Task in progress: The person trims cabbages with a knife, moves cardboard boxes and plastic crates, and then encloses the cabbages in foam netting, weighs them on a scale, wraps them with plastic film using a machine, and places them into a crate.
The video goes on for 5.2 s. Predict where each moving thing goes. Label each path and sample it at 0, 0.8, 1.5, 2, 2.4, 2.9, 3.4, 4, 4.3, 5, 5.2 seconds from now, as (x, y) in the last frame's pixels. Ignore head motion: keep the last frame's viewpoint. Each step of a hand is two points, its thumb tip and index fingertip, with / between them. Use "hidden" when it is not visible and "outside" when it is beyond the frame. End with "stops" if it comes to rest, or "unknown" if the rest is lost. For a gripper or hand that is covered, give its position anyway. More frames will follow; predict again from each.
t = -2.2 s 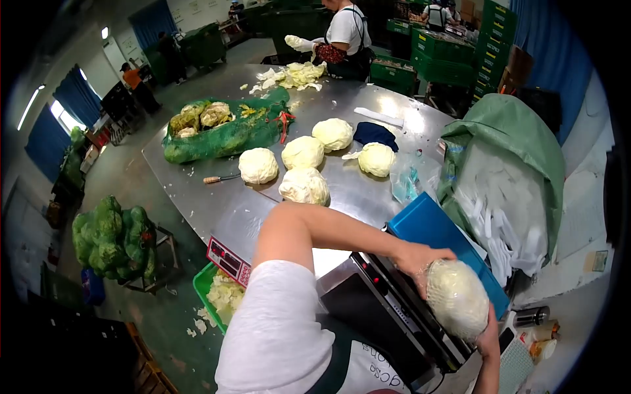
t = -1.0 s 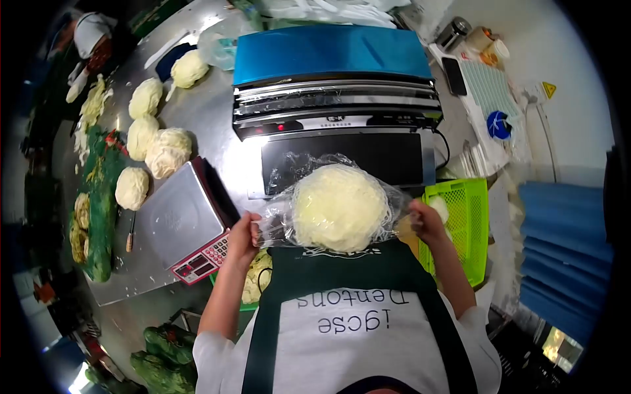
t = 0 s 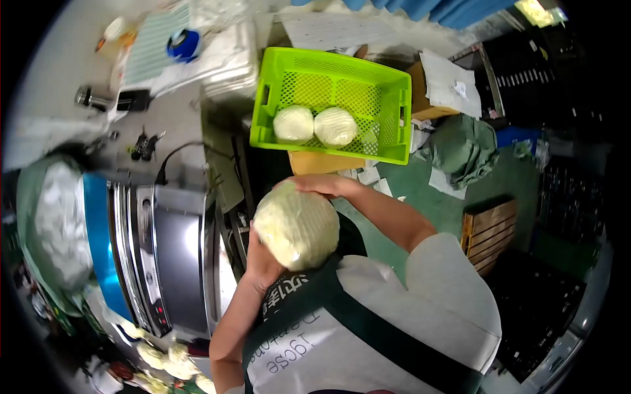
film-wrapped cabbage: (297, 226) (371, 128) hidden hidden hidden hidden hidden hidden hidden hidden hidden
large trimmed cabbage: (179, 361) (179, 361) (179, 361) (182, 357) (177, 358) (185, 371) (211, 389) (212, 381) stops
trimmed pale cabbage: hidden hidden (133, 390) (133, 390) (142, 363) (150, 347) (156, 328) stops
white foam net sleeve: hidden hidden hidden hidden hidden hidden hidden hidden (100, 342) (197, 381) (205, 376)
left hand: (257, 219)/(289, 212) (264, 191)/(269, 193) (180, 367)/(178, 363) (182, 370)/(187, 362) (171, 367)/(175, 363) (187, 389)/(189, 383) outside (211, 388)/outside (190, 379)/(181, 381) outside/(201, 393) (217, 385)/(208, 374)
right hand: (295, 188)/(279, 190) (378, 136)/(381, 142) (174, 140)/(170, 124) (87, 287)/(87, 285) (162, 355)/(142, 351) (141, 348)/(144, 337) (113, 333)/(111, 331) (75, 311)/(70, 313) (68, 340)/(71, 344) (190, 371)/(204, 376) (175, 370)/(185, 374)

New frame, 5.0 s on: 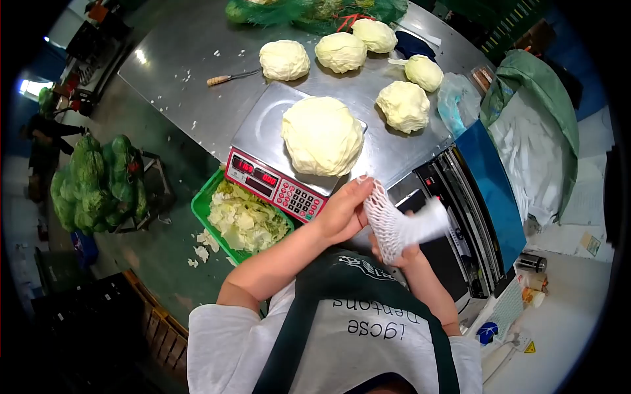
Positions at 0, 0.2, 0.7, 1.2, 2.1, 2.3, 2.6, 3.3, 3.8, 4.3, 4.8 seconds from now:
large trimmed cabbage: (321, 136) (321, 136) (321, 136) (316, 184) (320, 184) (320, 187) (323, 186) (322, 194) (346, 161) (347, 133) (326, 141)
white foam net sleeve: (402, 224) (393, 235) (348, 133) (320, 167) (323, 171) (320, 175) (322, 180) (322, 195) (345, 161) (346, 136) (326, 140)
left hand: (368, 184)/(382, 190) (363, 219)/(382, 225) (313, 130)/(311, 115) (276, 155)/(294, 155) (263, 177)/(288, 166) (258, 187)/(276, 173) (241, 205)/(259, 197) (306, 225)/(287, 188) (307, 175)/(311, 142) (325, 92)/(339, 101) (319, 114)/(322, 103)
right hand: (407, 209)/(383, 213) (429, 200)/(411, 197) (390, 133)/(400, 140) (362, 155)/(344, 152) (353, 212)/(347, 218) (360, 209)/(363, 209) (374, 185)/(369, 183) (339, 239)/(332, 233) (368, 173)/(375, 156) (357, 141)/(369, 114) (353, 99)/(355, 101)

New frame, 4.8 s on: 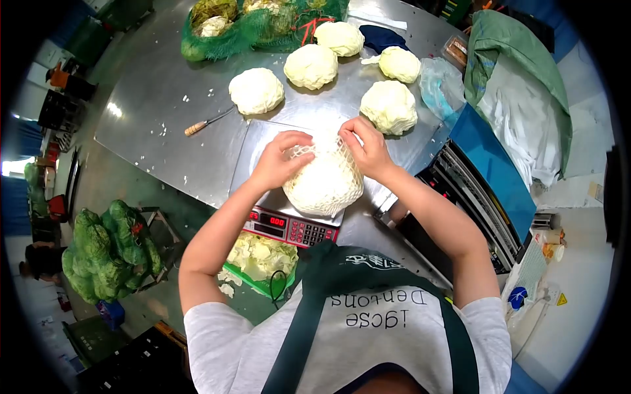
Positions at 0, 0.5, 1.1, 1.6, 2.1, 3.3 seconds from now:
large trimmed cabbage: (323, 175) (325, 167) (476, 157) (524, 184) (524, 184) (454, 273)
white foam net sleeve: (323, 173) (325, 165) (479, 156) (529, 186) (529, 186) (458, 274)
clear plastic film sheet: hidden hidden hidden hidden (514, 235) (465, 258)
left hand: (311, 156)/(311, 141) (294, 116)/(291, 105) (464, 145)/(446, 112) (501, 176)/(514, 163) (500, 198)/(497, 199) (439, 243)/(425, 271)
right hand: (343, 133)/(344, 133) (347, 119)/(352, 104) (504, 176)/(505, 160) (530, 224)/(537, 213) (528, 267)/(526, 265) (477, 296)/(448, 300)

